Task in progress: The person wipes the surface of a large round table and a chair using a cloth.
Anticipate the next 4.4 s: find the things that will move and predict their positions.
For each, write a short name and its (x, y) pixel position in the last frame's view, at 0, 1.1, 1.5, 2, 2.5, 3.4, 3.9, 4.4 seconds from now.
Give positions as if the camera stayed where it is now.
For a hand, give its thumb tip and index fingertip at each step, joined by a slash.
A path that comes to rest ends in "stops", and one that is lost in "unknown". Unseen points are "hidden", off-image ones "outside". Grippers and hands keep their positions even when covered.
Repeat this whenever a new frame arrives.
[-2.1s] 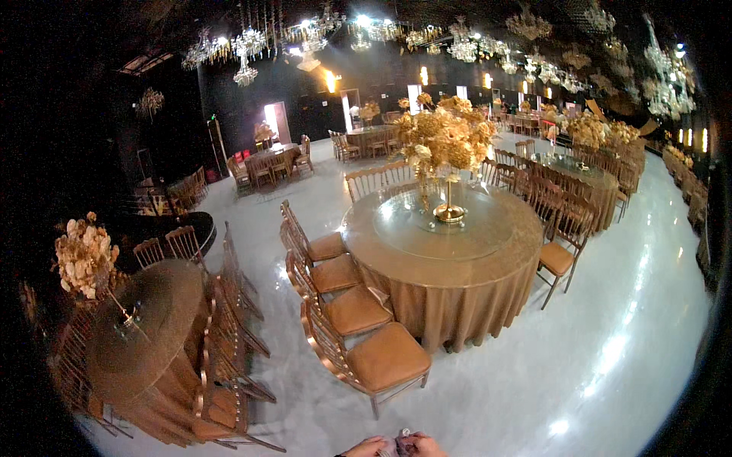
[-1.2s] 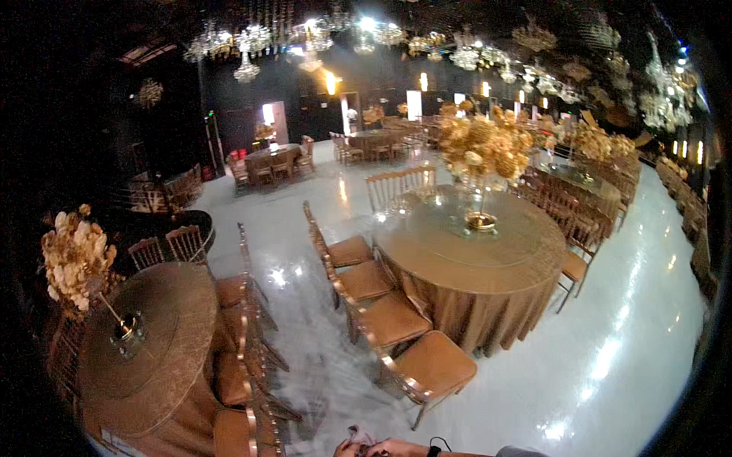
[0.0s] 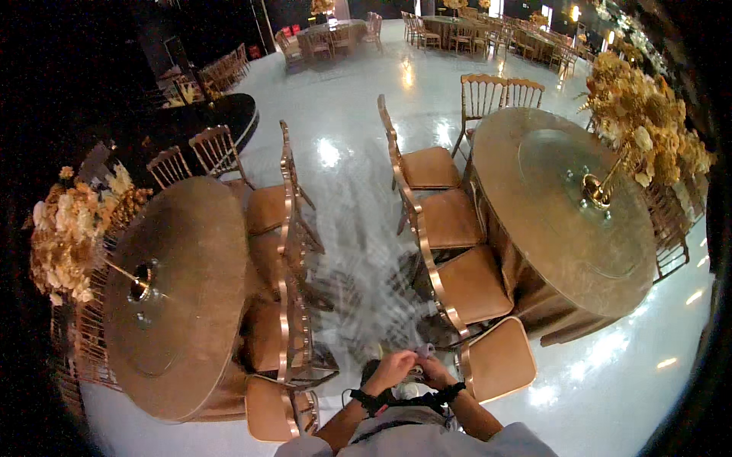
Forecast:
pink cleaning cloth: (422, 355) (349, 204) (352, 181) (370, 159) (337, 143) (362, 110) (382, 90) (409, 87)
left hand: (415, 364)/(417, 359) (332, 196)/(344, 196) (343, 166)/(352, 170) (361, 145)/(370, 150) (325, 136)/(333, 139) (349, 109)/(351, 114) (379, 82)/(384, 85) (402, 82)/(404, 86)
right hand: (412, 366)/(408, 362) (361, 208)/(359, 210) (361, 189)/(359, 196) (374, 162)/(371, 170) (340, 144)/(339, 150) (364, 107)/(366, 114) (386, 92)/(389, 102) (412, 87)/(414, 90)

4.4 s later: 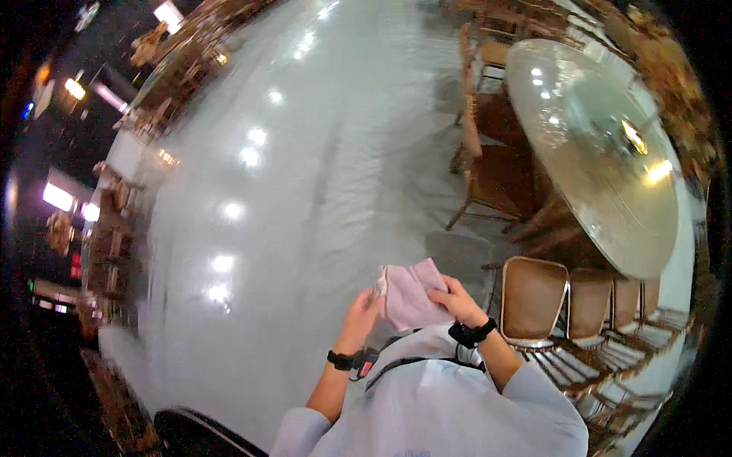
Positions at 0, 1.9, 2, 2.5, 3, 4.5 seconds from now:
pink cleaning cloth: (412, 295) (332, 91) (338, 82) (378, 33) (406, 14) (498, 4)
left hand: (381, 301)/(382, 295) (326, 97)/(325, 101) (329, 87)/(327, 90) (366, 32)/(371, 37) (400, 10)/(404, 15) outside
right hand: (428, 294)/(422, 283) (340, 82)/(349, 83) (347, 76)/(354, 79) (390, 24)/(389, 30) (414, 13)/(415, 16) (489, 2)/(495, 5)

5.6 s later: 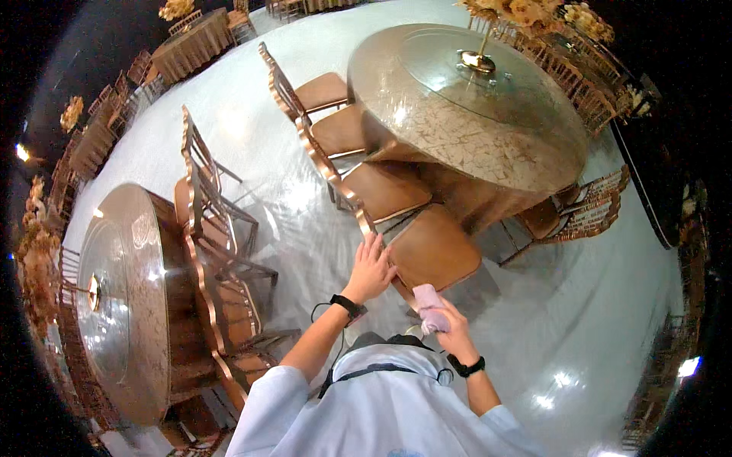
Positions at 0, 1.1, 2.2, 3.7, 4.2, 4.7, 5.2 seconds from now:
pink cleaning cloth: (430, 308) (422, 310) (405, 288) (427, 310) (388, 249) (405, 287) (436, 322)
left hand: (394, 268)/(388, 248) (374, 269)/(379, 239) (371, 259)/(383, 226) (363, 254)/(380, 228) (366, 242)/(378, 215) (364, 247)/(379, 220) (367, 253)/(377, 221)
right hand: (432, 330)/(428, 311) (417, 333)/(423, 303) (403, 309)/(405, 283) (425, 330)/(433, 302) (378, 262)/(382, 228) (411, 311)/(408, 275) (431, 343)/(445, 313)

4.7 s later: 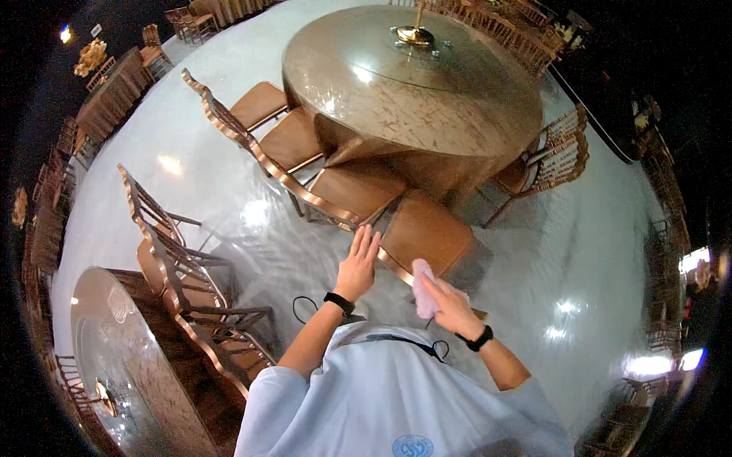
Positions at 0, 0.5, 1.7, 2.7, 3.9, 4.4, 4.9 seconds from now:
pink cleaning cloth: (427, 290) (463, 311) (446, 303) (435, 299) (381, 257) (382, 249) (342, 223)
left hand: (369, 263)/(378, 232) (373, 268)/(375, 233) (370, 268)/(373, 234) (366, 265)/(374, 234) (313, 257)/(316, 252) (285, 213)/(288, 215) (291, 191)/(286, 199)
right hand: (440, 310)/(427, 278) (466, 331)/(469, 299) (435, 317)/(437, 286) (436, 316)/(431, 285) (378, 263)/(384, 235) (381, 258)/(386, 235) (326, 237)/(334, 198)

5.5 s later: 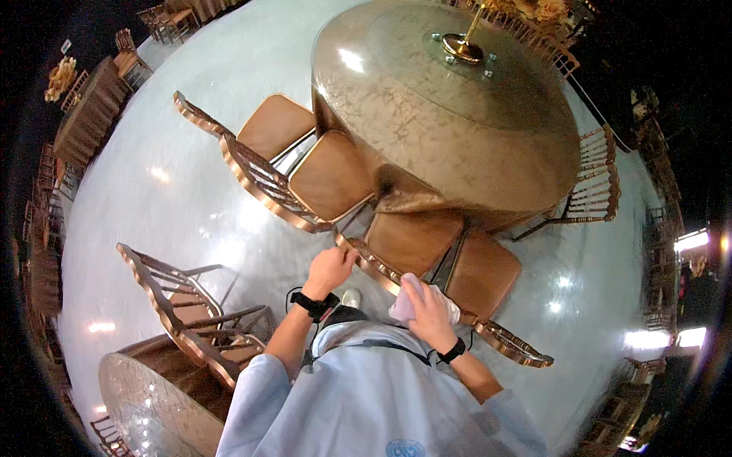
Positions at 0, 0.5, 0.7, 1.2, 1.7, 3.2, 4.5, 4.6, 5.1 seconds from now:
pink cleaning cloth: (414, 299) (433, 308) (393, 289) (409, 298) (390, 287) (416, 293) (381, 280) (383, 282) (397, 294)
left hand: (357, 254)/(347, 263) (353, 246)/(346, 258) (355, 246)/(348, 258) (349, 246)/(343, 251) (344, 245)/(339, 237) (370, 294)/(375, 277) (356, 247)/(353, 246) (359, 253)/(358, 250) (394, 269)/(382, 268)
right hand: (414, 315)/(407, 281) (426, 329)/(423, 298) (387, 312)/(377, 280) (412, 326)/(398, 301) (370, 310)/(366, 285) (441, 293)/(453, 283) (403, 306)/(411, 294) (409, 306)/(415, 295) (395, 310)/(415, 285)

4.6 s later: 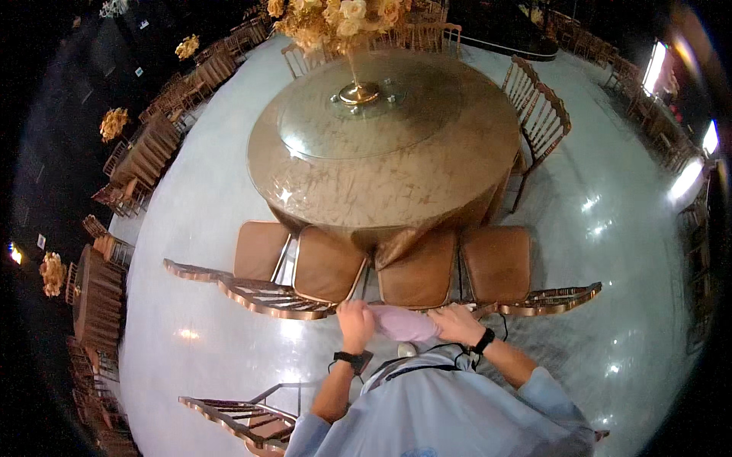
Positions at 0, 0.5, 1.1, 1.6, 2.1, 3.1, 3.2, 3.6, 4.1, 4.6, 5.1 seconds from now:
pink cleaning cloth: (403, 322) (421, 325) (408, 320) (403, 321) (400, 320) (410, 319) (410, 319) (412, 319) (413, 316) (411, 312) hidden
left hand: (369, 311)/(368, 310) (405, 307)/(397, 312) (379, 302)/(374, 306) (374, 307)/(371, 312) (371, 306)/(370, 310) (397, 306)/(386, 312) (395, 306)/(384, 312) (387, 307)/(379, 312) (394, 302)/(382, 307) (382, 306)/(373, 314) (397, 296)/(387, 302)
right hand: (435, 328)/(435, 317) (428, 338)/(433, 309) (439, 329)/(438, 317) (416, 337)/(424, 316) (418, 336)/(425, 313) (421, 336)/(427, 317) (420, 335)/(428, 317) (426, 338)/(432, 317) (425, 337)/(441, 315) (433, 325)/(445, 317) (441, 318)/(446, 308)

